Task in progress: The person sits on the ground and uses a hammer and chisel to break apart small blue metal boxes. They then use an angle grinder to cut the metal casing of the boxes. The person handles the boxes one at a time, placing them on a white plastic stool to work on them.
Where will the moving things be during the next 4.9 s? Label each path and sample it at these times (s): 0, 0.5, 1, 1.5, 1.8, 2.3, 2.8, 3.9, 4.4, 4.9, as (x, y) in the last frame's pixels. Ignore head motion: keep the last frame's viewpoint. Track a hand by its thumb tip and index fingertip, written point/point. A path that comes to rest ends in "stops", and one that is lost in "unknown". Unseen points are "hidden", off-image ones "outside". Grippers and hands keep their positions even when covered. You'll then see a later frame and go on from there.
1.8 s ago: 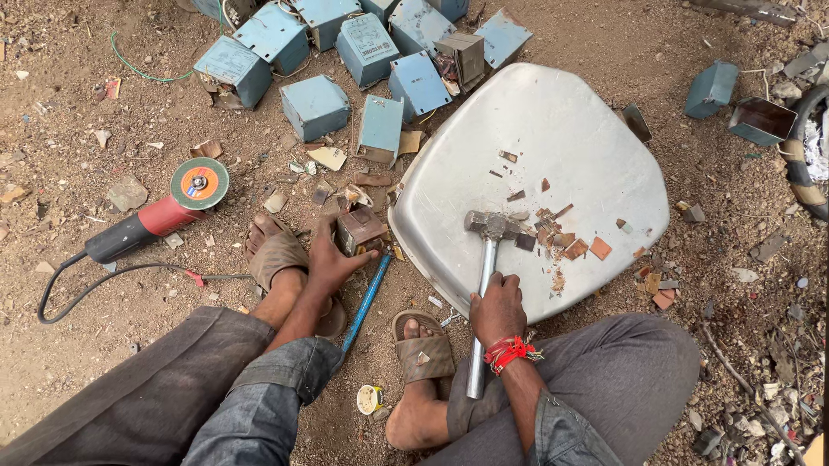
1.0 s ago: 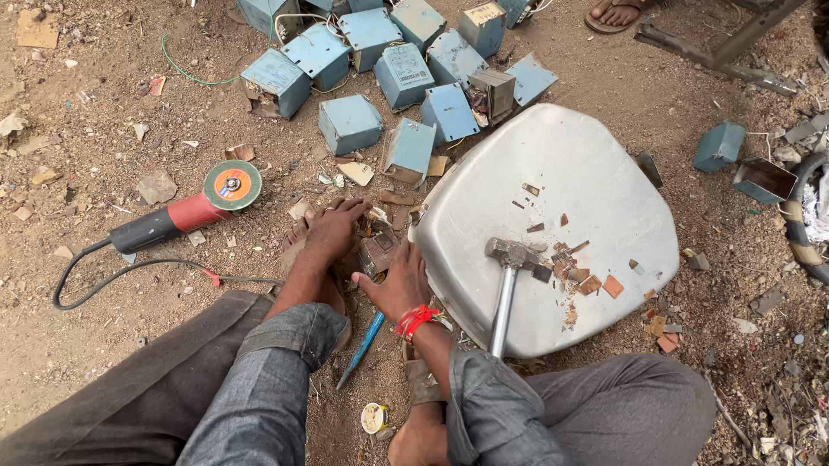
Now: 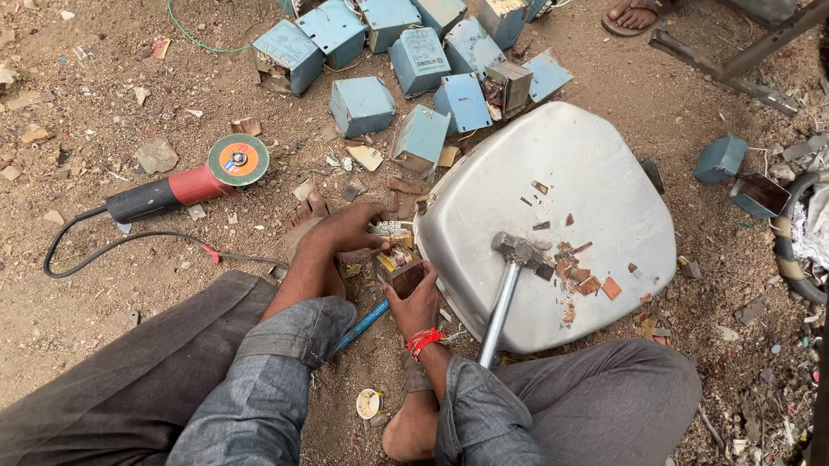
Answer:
steel hammer: (506, 285) (506, 285) (506, 285) (506, 285) (506, 285) (506, 285) (506, 285) (474, 277) (409, 276) (409, 276)
rusty brown transformer core: (400, 268) (406, 273) (403, 266) (390, 265) (418, 252) (586, 165) (628, 169) (633, 182) stops
left hand: (386, 248)/(389, 221) (398, 260)/(397, 245) (408, 260)/(395, 231) (299, 242)/(273, 145) (359, 336)/(365, 257) (331, 304)/(351, 250) (345, 307)/(360, 245) (351, 416)/(357, 327) (275, 391)/(303, 343) (316, 351)/(344, 312)
right hand: (386, 284)/(426, 260) (391, 295)/(431, 263) (391, 291)/(423, 274) (394, 284)/(416, 274) (442, 272)/(442, 267) (623, 172)/(610, 183) (690, 169)/(658, 176) (476, 299)/(493, 289) (454, 244)/(478, 213) (594, 270)/(636, 279)

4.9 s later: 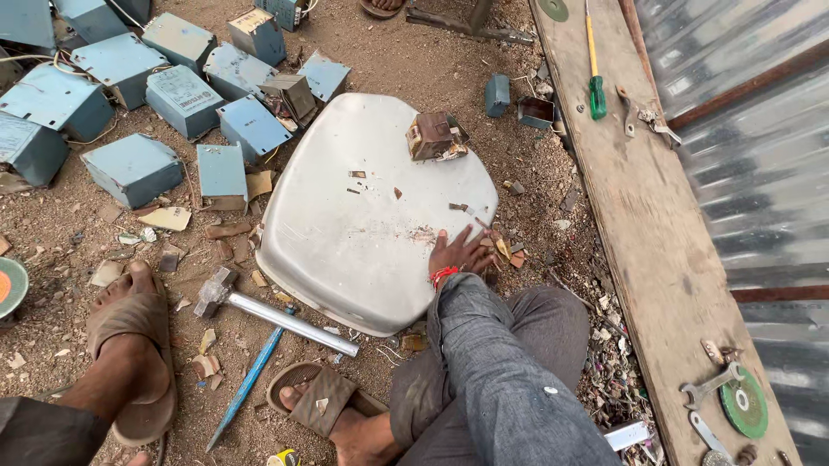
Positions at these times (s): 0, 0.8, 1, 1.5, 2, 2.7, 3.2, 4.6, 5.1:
blue metal box with printed label: (222, 176) (222, 176) (222, 176) (222, 176) (222, 176) (242, 171) (258, 177) (396, 232) (348, 237)
left hand: (167, 461)/(186, 400) outside/(174, 443) outside outside (298, 261)/(266, 239) (263, 175)/(208, 163) (267, 180)/(208, 155) (303, 242)/(299, 221) (322, 269)/(312, 233)
right hand: (439, 232)/(472, 224) (410, 236)/(440, 218) (357, 266)/(367, 232) (498, 177)/(489, 158) (445, 407)/(428, 388) (618, 396)/(650, 377) (620, 385)/(656, 369) (471, 269)/(490, 233) (356, 240)/(350, 237)

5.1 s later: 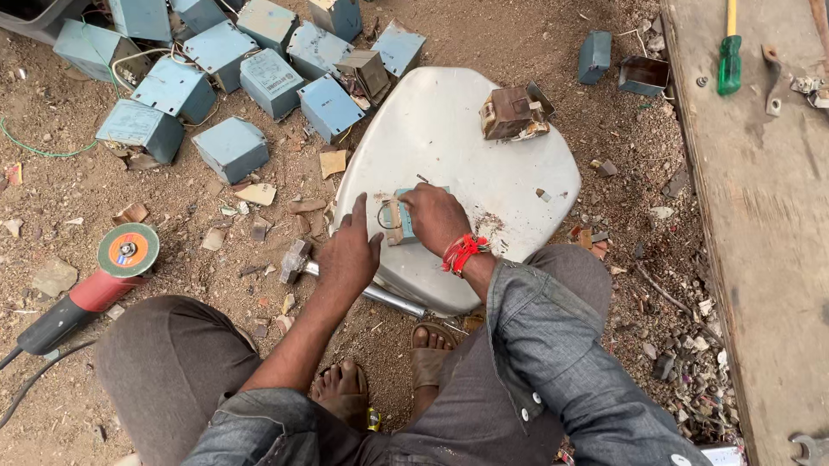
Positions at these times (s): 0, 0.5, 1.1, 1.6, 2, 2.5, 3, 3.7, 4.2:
red and black angle grinder: (96, 291) (96, 291) (96, 291) (113, 277) (124, 268) (347, 235) (430, 217) (419, 232) (412, 227)
left hand: (378, 248)/(369, 211) (382, 290)/(395, 262) (65, 249)/(42, 214) unknown
right hand: (412, 219)/(406, 214) (415, 261)/(413, 261) (426, 276)/(415, 260) (434, 277)/(448, 276) (380, 286)/(393, 280) (222, 221)/(191, 196) (347, 187)/(331, 185) (322, 206)/(304, 204) (317, 207)/(289, 215)

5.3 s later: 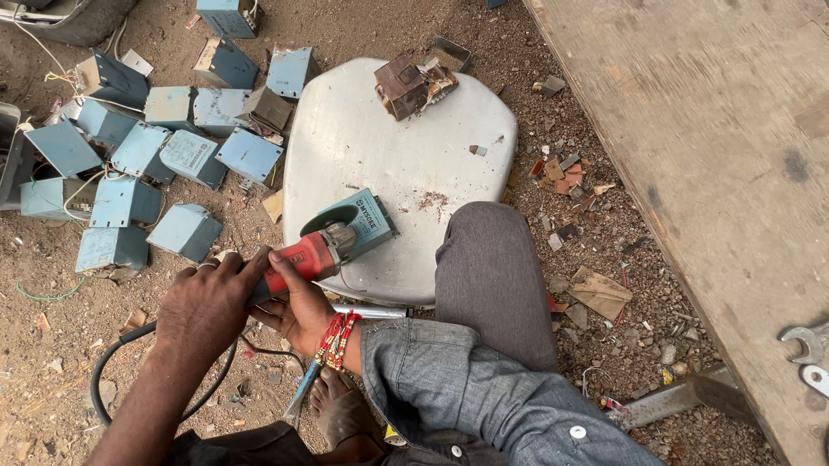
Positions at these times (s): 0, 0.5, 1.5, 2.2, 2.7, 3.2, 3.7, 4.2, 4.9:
red and black angle grinder: (298, 263) (303, 259) (318, 248) (328, 238) (333, 236) (335, 232) (283, 256) (275, 280) (285, 270)
left hand: (244, 294)/(257, 254) (251, 286)/(266, 252) (267, 277)/(282, 237) (278, 268)/(292, 230) (284, 263)/(298, 222) (286, 267)/(304, 217) (234, 298)/(246, 246) (217, 307)/(238, 260) (229, 298)/(255, 251)
right hand: (278, 258)/(262, 273) (286, 253)/(269, 270) (301, 241)/(282, 262) (310, 232)/(293, 251) (315, 228)/(300, 244) (320, 224)/(303, 241) (267, 259)/(254, 269) (257, 277)/(242, 296) (269, 266)/(249, 282)

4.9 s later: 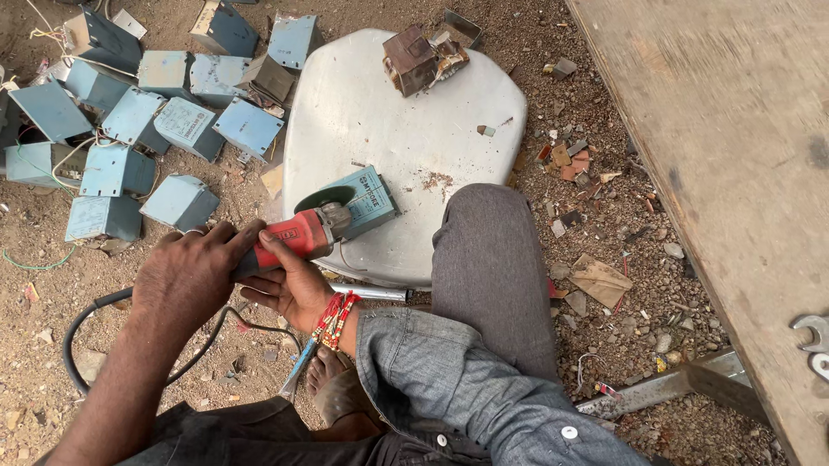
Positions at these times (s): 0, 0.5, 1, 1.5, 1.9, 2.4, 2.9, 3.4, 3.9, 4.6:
blue metal box with printed label: (363, 201) (363, 201) (363, 201) (363, 201) (363, 201) (357, 213) (369, 206) (353, 215) (296, 237) (279, 244)
red and black angle grinder: (286, 242) (291, 241) (292, 241) (294, 237) (285, 247) (179, 247) (176, 249) (144, 259) (121, 269) (146, 273)
left hand: (229, 268)/(256, 221) (235, 264)/(259, 220) (240, 262)/(260, 219) (243, 267)/(262, 220) (229, 281)/(246, 230) (167, 316)/(130, 255) (171, 321)/(130, 262) (146, 335)/(98, 275) (134, 347)/(74, 290) (137, 338)/(99, 283)
right hand: (269, 238)/(248, 255) (272, 237)/(253, 253) (272, 237)/(256, 252) (275, 235)/(260, 250) (260, 250)/(243, 264) (388, 247)/(385, 197) (411, 226)/(378, 165) (395, 232)/(352, 166) (326, 258)/(276, 179) (288, 260)/(306, 233)

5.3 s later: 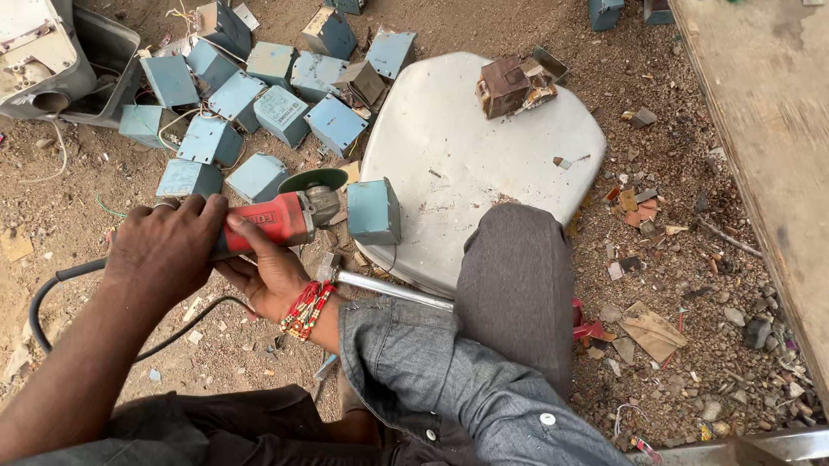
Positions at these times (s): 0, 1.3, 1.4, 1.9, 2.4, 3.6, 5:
red and black angle grinder: (262, 223) (269, 228) (262, 225) (267, 226) (269, 224) (274, 220) (287, 218)
left hand: (210, 245)/(216, 209) (210, 229)/(236, 200) (206, 233)/(232, 200) (207, 231)/(235, 202) (209, 226)/(240, 201) (226, 221)/(253, 194) (235, 222)/(263, 195)
right hand: (239, 225)/(233, 228) (249, 221)/(231, 232) (244, 222)/(224, 234) (246, 221)/(227, 233) (251, 218)/(230, 230) (260, 214)/(238, 226) (273, 211)/(251, 223)

